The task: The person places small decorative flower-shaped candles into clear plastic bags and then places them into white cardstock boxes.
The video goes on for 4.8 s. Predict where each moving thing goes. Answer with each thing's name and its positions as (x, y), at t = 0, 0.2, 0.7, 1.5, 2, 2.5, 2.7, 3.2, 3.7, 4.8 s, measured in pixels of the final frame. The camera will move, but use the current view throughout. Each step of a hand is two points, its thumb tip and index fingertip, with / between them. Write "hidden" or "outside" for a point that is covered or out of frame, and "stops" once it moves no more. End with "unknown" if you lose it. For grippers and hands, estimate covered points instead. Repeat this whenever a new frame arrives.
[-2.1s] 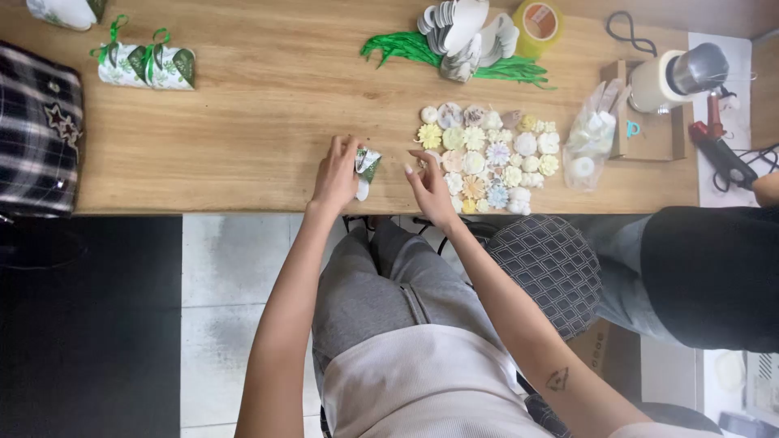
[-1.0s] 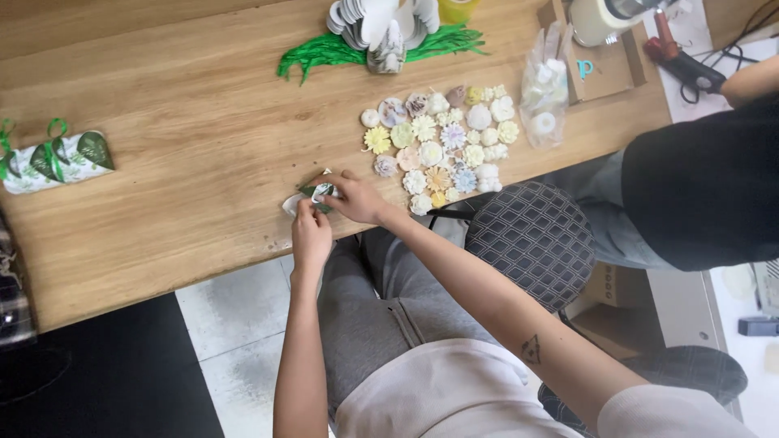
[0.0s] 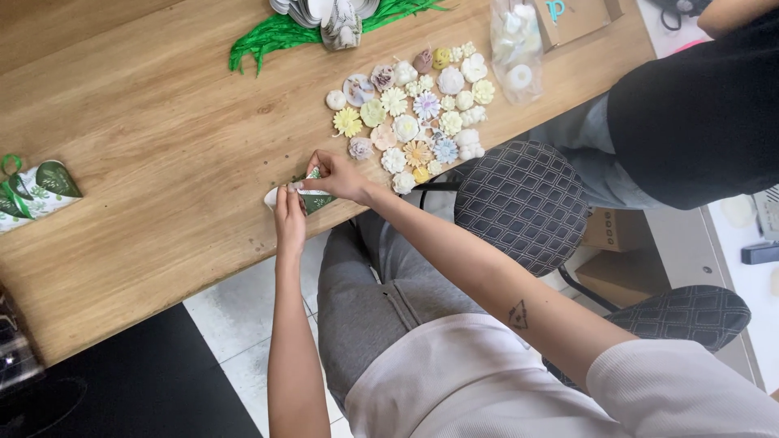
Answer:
white and green leaf-print cardstock box: (308, 195) (303, 198) (297, 188) (344, 15) outside outside outside outside outside outside
clear printed plastic bag: hidden hidden (305, 189) (278, 188) (291, 103) (293, 83) stops
pale yellow-green flower candle: hidden hidden (305, 192) (278, 189) (287, 137) (296, 85) (296, 85) (296, 85) (296, 85) hidden
left hand: (291, 186)/(301, 195) (288, 190)/(288, 192) (329, 215)/(275, 163) (295, 190)/(258, 172) (345, 69)/(310, 14) (369, 54)/(355, 6) (367, 56)/(355, 19) (363, 61)/(359, 27) (353, 39)/outside (349, 78)/(361, 19)
right hand: (301, 186)/(311, 176) (299, 185)/(313, 171) (352, 169)/(347, 144) (415, 35)/(402, 19) (381, 12)/outside outside/(391, 11) outside/(385, 7) outside/(361, 9) (350, 9)/(358, 17) outside

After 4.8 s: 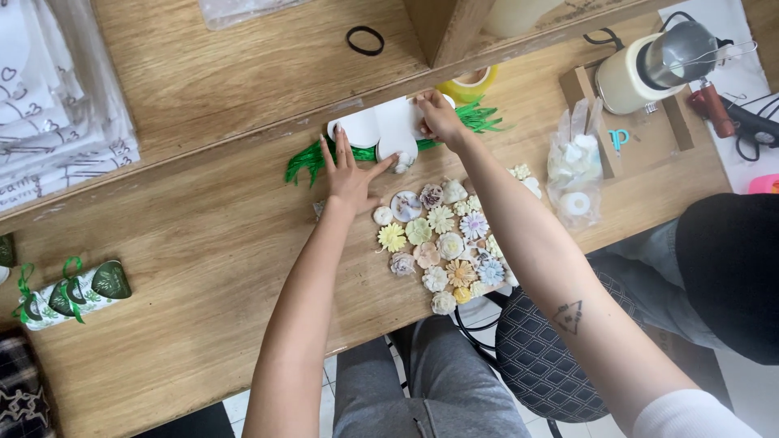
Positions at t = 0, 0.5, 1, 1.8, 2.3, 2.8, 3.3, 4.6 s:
white and green leaf-print cardstock box: (389, 127) (390, 126) (387, 190) stops
clear printed plastic bag: (320, 209) (331, 226) (341, 241) (359, 400) (352, 389) (362, 357) (350, 358) (378, 371)
pale yellow-green flower candle: hidden hidden (342, 246) (349, 413) (346, 412) (358, 381) (347, 381) (373, 396)
left hand: (382, 205)/(398, 153) (387, 183)/(359, 135) (354, 253)/(326, 234) (364, 407)/(348, 374) (331, 383)/(332, 362) (344, 356)/(334, 341) (330, 358)/(326, 340) (356, 381)/(355, 348)
right hand: (418, 95)/(416, 104) (408, 106)/(409, 123) (375, 261)/(379, 240) (375, 393)/(356, 370) (372, 403)/(354, 366) (405, 361)/(404, 342) (396, 355)/(395, 348) (435, 370)/(418, 354)

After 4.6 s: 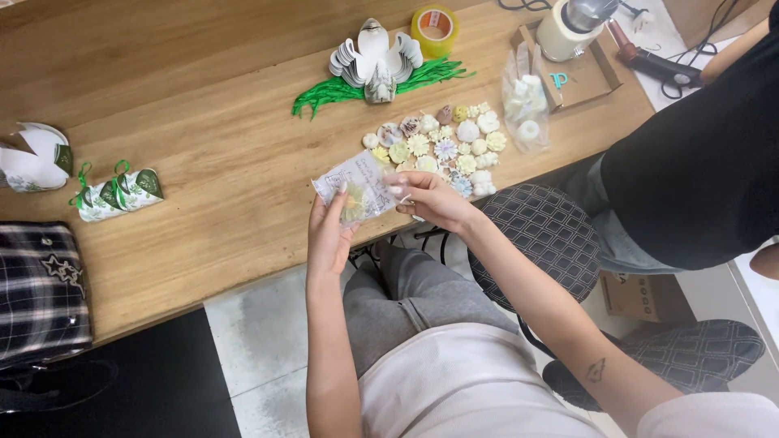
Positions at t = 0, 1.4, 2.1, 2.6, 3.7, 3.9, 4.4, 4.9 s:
clear printed plastic bag: (358, 189) (349, 253) (317, 264) (315, 281) (321, 280) (324, 278) (327, 248) (302, 234)
pale yellow-green flower candle: (353, 201) (331, 272) (364, 248) (379, 210) (382, 200) stops
left hand: (341, 191)/(341, 177) (321, 238)/(336, 226) (289, 259)/(300, 244) (288, 277)/(299, 262) (292, 275)/(303, 261) (294, 274)/(306, 260) (297, 244)/(309, 242) (279, 249)/(284, 243)
right hand: (401, 189)/(388, 179) (361, 273)/(339, 235) (376, 250)/(372, 221) (382, 217)/(384, 191) (380, 206)/(384, 170) (378, 205)/(383, 169) (335, 240)/(336, 237) (330, 247)/(332, 244)

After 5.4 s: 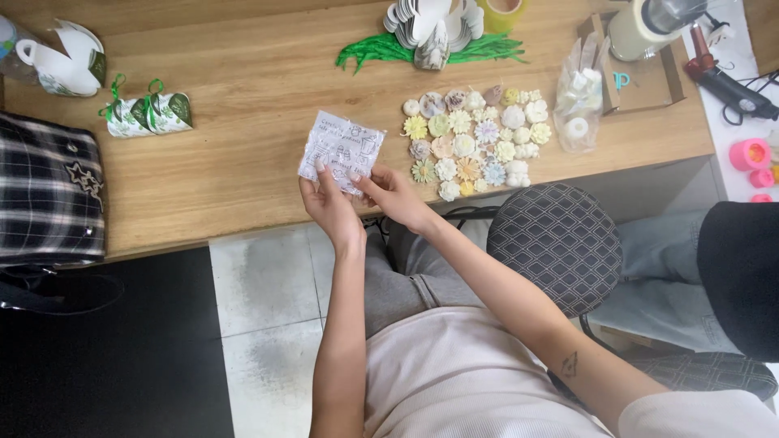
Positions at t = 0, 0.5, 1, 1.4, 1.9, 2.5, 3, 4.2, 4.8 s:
clear printed plastic bag: (342, 151) (377, 168) (376, 162) (368, 137) (381, 116) (386, 105) (395, 99) outside outside
left hand: (320, 165)/(320, 155) (342, 165)/(300, 139) (353, 164)/(353, 146) (331, 142)/(330, 131) (313, 124)/(321, 129) (363, 75)/(322, 70) (378, 68)/(381, 64) outside outside
right hand: (356, 179)/(349, 183) (399, 148)/(400, 150) (396, 150)/(390, 120) (380, 98)/(383, 105) (424, 74)/(420, 74) (438, 52)/(432, 61) (442, 41)/(444, 50) outside outside

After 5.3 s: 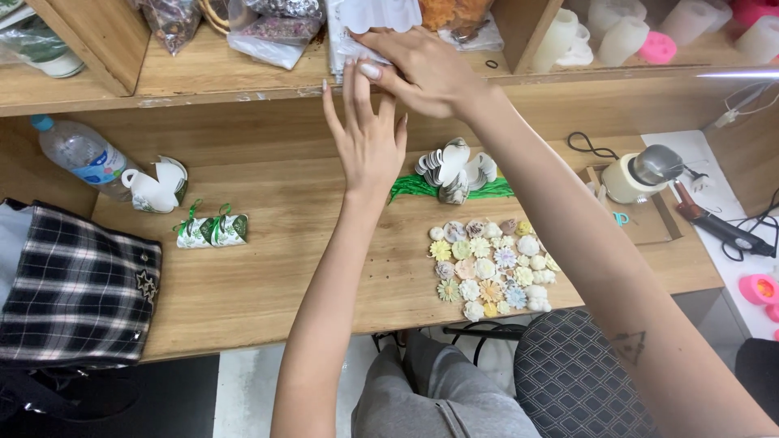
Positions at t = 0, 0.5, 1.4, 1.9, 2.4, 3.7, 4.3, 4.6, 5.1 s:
clear printed plastic bag: (369, 30) (355, 43) (338, 49) stops
white and green leaf-print cardstock box: (231, 230) (231, 230) (235, 245) (336, 270) (376, 312) (406, 316) (408, 323) (419, 319) (433, 314)
green ribbon: (220, 220) (220, 220) (223, 235) (328, 268) (369, 301) (404, 295) (409, 309) (423, 305) (440, 293)
left hand: (404, 117)/(386, 84) (396, 118)/(381, 71) (238, 247)/(212, 248) (333, 290)/(325, 291) (395, 337)/(350, 298) (415, 316)/(386, 308) (420, 322)/(385, 311) (429, 318)/(395, 305) (439, 324)/(409, 302)
right hand: (374, 68)/(362, 35) (384, 70)/(371, 34) (518, 248)/(513, 248) (464, 265)/(462, 266) (380, 307)/(381, 293) (442, 247)/(423, 268) (438, 286)/(424, 286) (437, 296)/(433, 291) (452, 272)/(440, 285)

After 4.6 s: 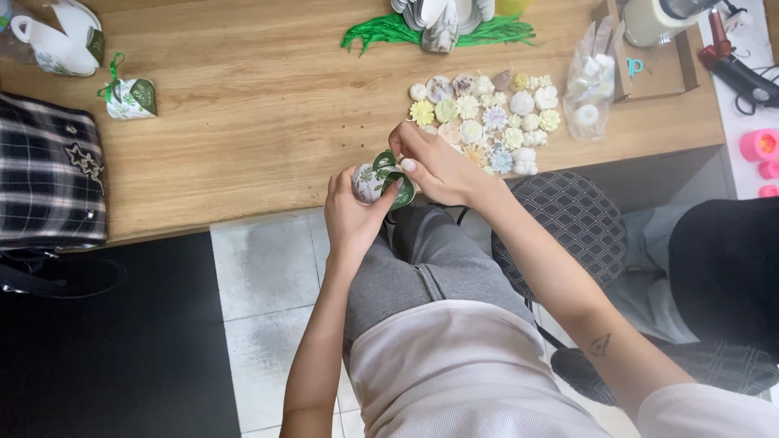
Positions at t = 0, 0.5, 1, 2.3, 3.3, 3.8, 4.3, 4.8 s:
white and green leaf-print cardstock box: (381, 184) (398, 175) (389, 107) (317, 81) outside stops
green ribbon: (387, 168) (404, 159) (386, 138) (373, 87) (384, 97) (422, 83) (411, 89) (446, 79)
left hand: (397, 183)/(361, 168) (409, 190)/(377, 166) (393, 152)/(363, 137) (336, 132)/(308, 115) (367, 97)/(363, 109) (377, 88)/(375, 92) (387, 90)/(382, 90) (348, 77)/(328, 65)
right hand: (402, 157)/(402, 153) (425, 130)/(411, 147) (449, 90)/(424, 110) (399, 47)/(407, 60) (401, 70)/(394, 79) (460, 72)/(464, 77) (466, 86)/(474, 85) (491, 69)/(503, 73)

